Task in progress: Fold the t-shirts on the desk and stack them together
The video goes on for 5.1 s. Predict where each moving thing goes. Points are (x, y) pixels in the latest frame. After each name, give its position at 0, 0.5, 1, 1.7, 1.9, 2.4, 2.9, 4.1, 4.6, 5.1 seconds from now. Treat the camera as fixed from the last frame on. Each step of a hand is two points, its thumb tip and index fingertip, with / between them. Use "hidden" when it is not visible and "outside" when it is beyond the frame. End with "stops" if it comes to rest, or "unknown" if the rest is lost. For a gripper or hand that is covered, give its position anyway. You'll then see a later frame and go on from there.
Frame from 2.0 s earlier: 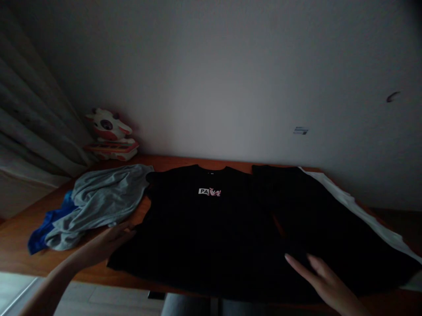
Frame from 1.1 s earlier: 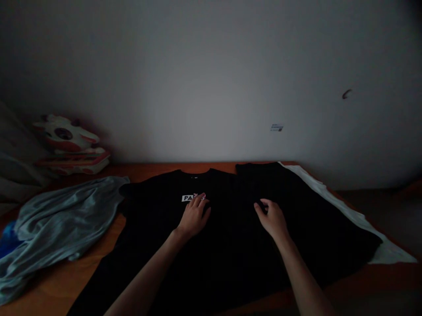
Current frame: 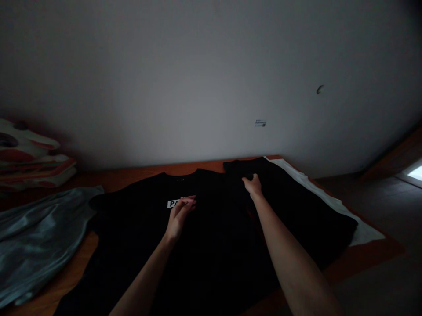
black t-shirt with chest print: (175, 246) (175, 247) (176, 246) (181, 248) (180, 248) (184, 245) (185, 246) (181, 248) (180, 244) (180, 243)
left hand: (191, 202)/(192, 203) (183, 200)/(191, 197) (184, 201)/(190, 199) (201, 183)/(200, 184) (195, 184)/(194, 184) (218, 177)/(213, 178) (211, 174)/(208, 175) (190, 194)/(190, 190) (220, 216)/(219, 201) (221, 215)/(219, 200)
right hand: (242, 177)/(246, 174) (227, 205)/(234, 190) (230, 212)/(223, 205) (230, 211)/(224, 207) (226, 213)/(224, 211) (222, 213)/(220, 210) (224, 214)/(220, 212) (234, 208)/(229, 202) (230, 198)/(225, 194) (208, 182)/(209, 178)

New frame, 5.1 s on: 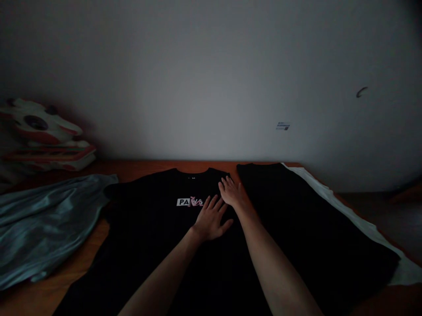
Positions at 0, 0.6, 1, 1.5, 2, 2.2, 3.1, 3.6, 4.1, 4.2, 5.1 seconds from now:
black t-shirt with chest print: (186, 244) (186, 247) (188, 248) (188, 251) (187, 251) (186, 252) (185, 256) (186, 247) stops
left hand: (232, 221)/(230, 204) (210, 201)/(218, 194) (212, 204)/(214, 195) (173, 206)/(175, 197) (126, 208)/(115, 216) (117, 204)/(105, 208) (163, 231)/(168, 206) (148, 219)/(158, 211) (147, 220)/(154, 215) (149, 224)/(155, 219) (153, 220)/(160, 207)
right hand: (219, 183)/(220, 178) (223, 207)/(222, 196) (221, 211)/(222, 199) (225, 210)/(225, 198) (225, 210)/(226, 198) (225, 210)/(226, 198) (225, 210)/(226, 199) (195, 193)/(196, 191) (187, 184)/(189, 182) (188, 186)/(190, 184) (161, 231)/(162, 218)

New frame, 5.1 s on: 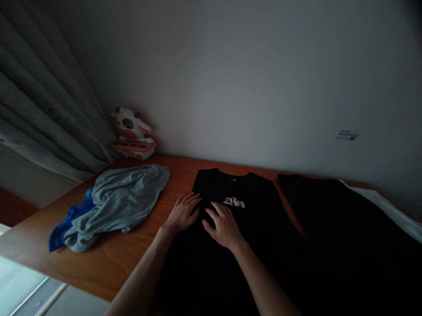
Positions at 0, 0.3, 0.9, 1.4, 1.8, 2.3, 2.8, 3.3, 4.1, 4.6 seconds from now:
black t-shirt with chest print: (224, 244) (226, 242) (229, 243) (228, 241) (229, 243) (229, 243) (229, 243) (229, 243) (233, 245) (231, 238)
left hand: (197, 210)/(202, 200) (204, 190)/(208, 184) (225, 190)/(208, 176) (226, 190)/(215, 179) (216, 205)/(214, 193) (217, 208)/(213, 196) (214, 201)/(216, 199) (181, 238)/(176, 228) (162, 240)/(154, 236) (170, 219)/(165, 215)
right hand: (204, 221)/(204, 210) (202, 224)/(204, 210) (215, 208)/(212, 213) (234, 200)/(228, 209) (252, 198)/(243, 205) (251, 204)/(248, 197) (260, 204)/(255, 208) (300, 265)/(301, 254) (343, 279)/(331, 265) unknown

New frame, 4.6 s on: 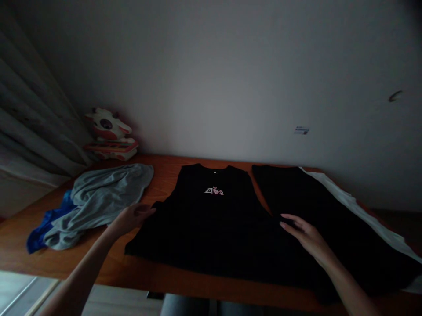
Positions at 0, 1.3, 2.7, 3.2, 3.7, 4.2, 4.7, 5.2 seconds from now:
black t-shirt with chest print: (212, 223) (212, 223) (212, 208) (207, 238) (208, 239) (208, 231) (211, 221) (211, 215)

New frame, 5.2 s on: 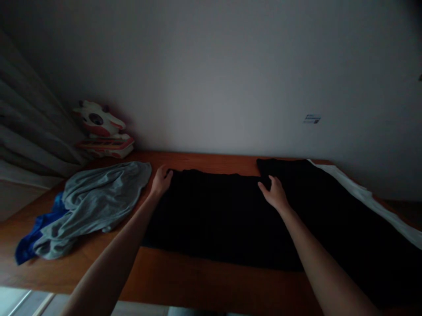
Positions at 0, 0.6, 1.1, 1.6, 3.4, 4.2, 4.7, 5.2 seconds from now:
black t-shirt with chest print: (214, 215) (212, 224) (212, 224) (212, 224) (264, 222) (355, 225) (350, 230) (350, 230)
left hand: (171, 171)/(168, 166) (171, 237)/(169, 213) (192, 199)/(187, 185) (178, 190)/(170, 182) (216, 153)/(211, 151) (270, 211)/(271, 206) (204, 207)/(208, 200) (201, 213)/(205, 206)
right hand: (261, 181)/(266, 176) (253, 239)/(255, 219) (235, 203)/(237, 192) (251, 196)/(260, 188) (329, 225)/(320, 214) (317, 224)/(318, 215) (292, 224)/(297, 214) (250, 216)/(245, 205)

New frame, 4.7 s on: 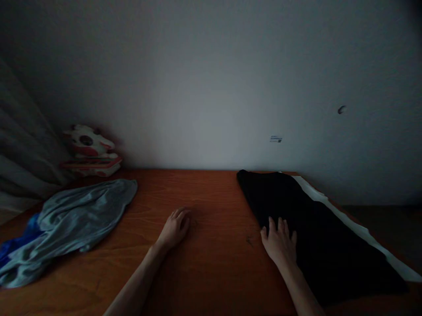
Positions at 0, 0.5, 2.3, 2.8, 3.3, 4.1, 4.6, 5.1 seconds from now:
gray t-shirt: (79, 218) (79, 218) (79, 218) (75, 220) (74, 176) (185, 216) (197, 207) (200, 205)
left hand: (187, 219)/(191, 213) (184, 225)/(188, 218) (101, 247)/(107, 245) (92, 236)/(83, 235) (99, 155)/(102, 153) (180, 226)/(180, 210) (168, 214)/(165, 203) (178, 216)/(176, 215)
right hand: (265, 229)/(270, 220) (229, 224)/(225, 215) unknown

